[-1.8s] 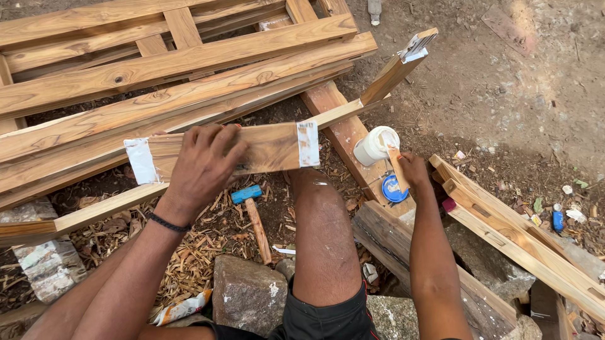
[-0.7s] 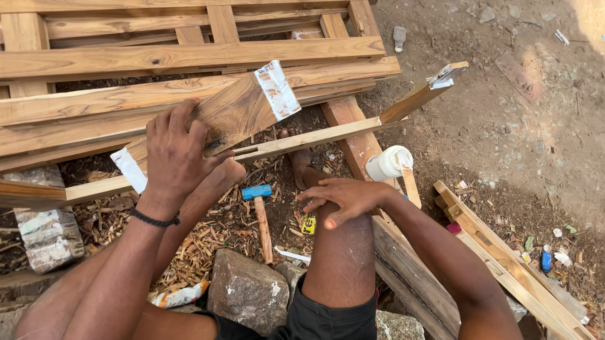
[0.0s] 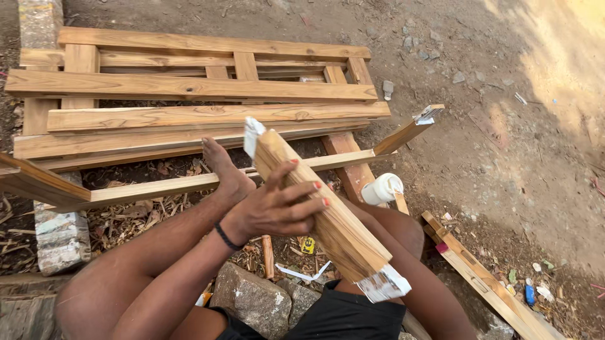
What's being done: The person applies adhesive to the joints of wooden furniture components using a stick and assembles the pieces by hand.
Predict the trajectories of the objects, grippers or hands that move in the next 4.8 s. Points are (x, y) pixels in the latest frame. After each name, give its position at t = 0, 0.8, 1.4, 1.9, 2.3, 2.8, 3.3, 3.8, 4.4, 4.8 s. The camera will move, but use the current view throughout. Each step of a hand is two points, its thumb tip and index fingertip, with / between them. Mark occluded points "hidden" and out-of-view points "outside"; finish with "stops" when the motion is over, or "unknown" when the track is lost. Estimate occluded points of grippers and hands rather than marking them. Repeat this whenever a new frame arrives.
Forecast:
short wooden rail with glued tenons: (320, 210) (364, 201) (312, 108) (287, 94) (282, 99) (266, 123) (265, 119) (266, 123) (266, 131) (268, 136)
left hand: (323, 215)/(311, 216) (329, 197)/(343, 180) (302, 149)/(289, 125) (282, 136)/(272, 113) (278, 143)/(269, 120) (263, 153)/(258, 137) (267, 155)/(260, 136) (268, 156)/(263, 140) (268, 162)/(261, 149) (267, 164)/(264, 147)
right hand: (360, 183)/(329, 177) (368, 184)/(353, 158) (316, 114)/(319, 95) (310, 113)/(307, 99) (307, 124)/(307, 112) (292, 141)/(293, 135) (292, 141)/(295, 136) (292, 144)/(295, 141) (292, 150)/(295, 145) (295, 154)/(296, 149)

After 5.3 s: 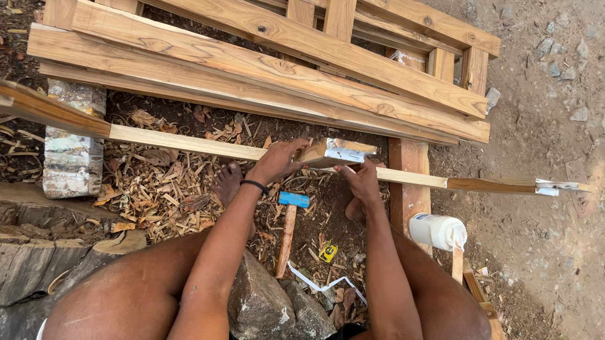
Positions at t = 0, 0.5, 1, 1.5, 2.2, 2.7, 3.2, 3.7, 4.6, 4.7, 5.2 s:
short wooden rail with glued tenons: (335, 154) (329, 153) (335, 159) (335, 159) (335, 159) (335, 159) (335, 159) (335, 159) (324, 224) (322, 225) (319, 226)
short wooden rail with stepped tenons: (47, 111) (47, 111) (47, 111) (47, 111) (47, 111) (47, 111) (47, 111) (47, 111) (47, 216) (43, 219) (41, 211)
long mortised wooden stile with end rail: (284, 158) (282, 158) (281, 158) (286, 161) (293, 163) (286, 161) (279, 164) (285, 167) (283, 169) stops
left hand: (303, 168)/(306, 147) (230, 155)/(237, 138) (240, 159)/(243, 149) (244, 159)/(246, 154) (246, 156)/(248, 153) (244, 153)/(244, 151) (236, 159)/(240, 151) (229, 158)/(235, 150) (238, 166)/(245, 156) (234, 168)/(241, 156) (238, 171)/(246, 154)
right hand: (336, 169)/(340, 160) (334, 184)/(347, 162) (292, 199)/(296, 190) (299, 186)/(304, 160) (296, 186)/(309, 160) (284, 198)/(303, 171) (326, 191)/(338, 177) (297, 189)/(316, 171) (330, 198)/(337, 172) (329, 201)/(333, 174) (337, 180)/(318, 168)

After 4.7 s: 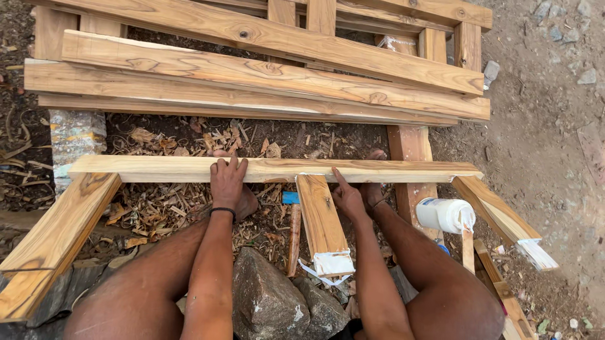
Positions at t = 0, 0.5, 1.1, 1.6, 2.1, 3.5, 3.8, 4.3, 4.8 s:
short wooden rail with glued tenons: (323, 223) (321, 224) (323, 223) (324, 220) (333, 165) (337, 152) stops
short wooden rail with stepped tenons: (59, 236) (62, 229) (54, 230) (45, 228) (71, 156) (29, 151) (29, 151) (29, 151) (17, 144)
long mortised wooden stile with end rail: (282, 170) (280, 172) (279, 169) (278, 169) (287, 169) (287, 165) (291, 162) (291, 157) (291, 157)
left hand: (237, 172)/(243, 160) (241, 174)/(247, 158) (242, 171)/(247, 157) (241, 171)/(247, 157) (240, 163)/(249, 157) (238, 176)/(231, 150) (238, 176)/(231, 143) (148, 144)/(119, 155) (79, 119)/outside
right hand: (334, 197)/(335, 170) (338, 176)/(319, 165) (323, 179)/(308, 172) (355, 180)/(343, 169) (346, 198)/(357, 177) (336, 210)/(334, 203) (325, 219)/(324, 211) (324, 218)/(322, 209) (333, 219)/(331, 210)

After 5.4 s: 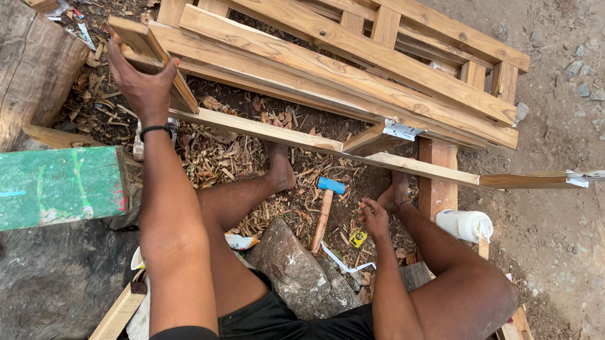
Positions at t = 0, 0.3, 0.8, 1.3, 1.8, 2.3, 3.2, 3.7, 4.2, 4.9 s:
short wooden rail with stepped tenons: (156, 62) (160, 41) (424, 230) (364, 304) (352, 294) (363, 274) (457, 275) (470, 283) (470, 276) (469, 245)
flat wooden glue stick: (484, 247) (484, 247) (484, 247) (484, 247) (486, 240) (484, 226) (486, 249) (467, 243) (528, 253) (559, 325)
left hand: (178, 64)/(121, 39) (175, 23)/outside (362, 234)/(395, 148) (353, 332)/(381, 278) (325, 314)/(342, 261) (330, 286)/(343, 244) (407, 283)/(424, 234) (419, 291)/(441, 242) (417, 272)/(456, 239) (456, 255)/(483, 210)
right hand: (363, 205)/(361, 198) (364, 200)/(363, 194) (453, 207)/(466, 187) (514, 288)/(519, 282) (478, 249)/(475, 249) (486, 231)/(482, 233) (483, 266)/(481, 261) (462, 255)/(457, 255) (507, 261)/(506, 257) outside/(540, 325)

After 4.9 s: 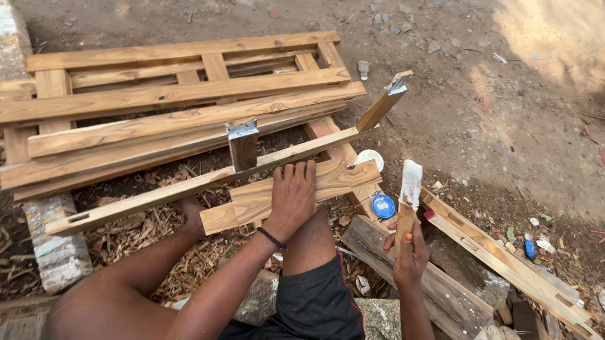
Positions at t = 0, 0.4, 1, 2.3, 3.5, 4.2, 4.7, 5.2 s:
short wooden rail with stepped tenons: (291, 194) (283, 200) (288, 203) (280, 205) stops
flat wooden glue stick: (407, 203) (397, 204) (393, 209) (363, 208) (413, 187) (368, 200) (397, 203) (375, 195)
left hand: (322, 206)/(308, 161) (317, 211)/(306, 168) (334, 209)/(302, 168) (312, 198)/(306, 166) (307, 194)/(302, 169) (305, 194)/(301, 168) (305, 195)/(300, 168) (312, 201)/(300, 170)
right hand: (409, 235)/(410, 213) (395, 240)/(399, 219) (394, 245)/(398, 226) (370, 248)/(374, 230) (405, 214)/(415, 200) (374, 234)/(381, 221) (394, 230)/(403, 217) (375, 229)/(381, 215)

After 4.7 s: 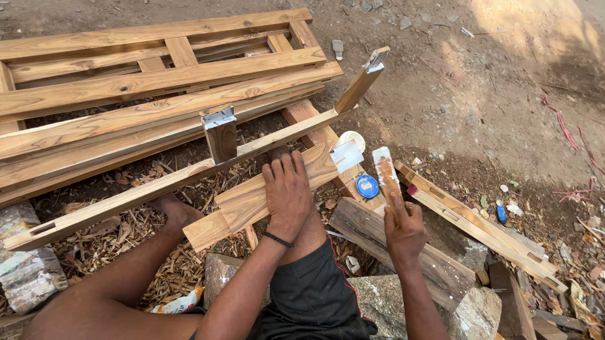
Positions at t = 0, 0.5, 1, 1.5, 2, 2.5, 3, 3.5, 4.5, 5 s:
short wooden rail with stepped tenons: (274, 192) (273, 190) (276, 186) (279, 188) (278, 188) (278, 189) (283, 187) (285, 192) (278, 213) (282, 214)
flat wooden glue stick: (389, 182) (368, 175) (360, 212) (356, 190) (351, 186) (351, 182) (351, 172) (387, 155) (360, 149) (361, 161)
left hand: (297, 178)/(290, 150) (305, 184)/(291, 152) (310, 188)/(293, 151) (315, 192)/(296, 151) (310, 189)/(298, 151) (301, 181)/(298, 151) (305, 182)/(302, 150) (331, 204)/(300, 157) (322, 233)/(301, 183) (317, 229)/(299, 191)
right hand: (386, 208)/(395, 195) (369, 209)/(373, 194) (363, 240)/(367, 222) (370, 226)/(362, 219) (369, 220)/(363, 202) (367, 210)/(360, 192) (367, 203)/(363, 187) (402, 183)/(400, 169) (367, 149)/(368, 152) (374, 168)/(369, 163)

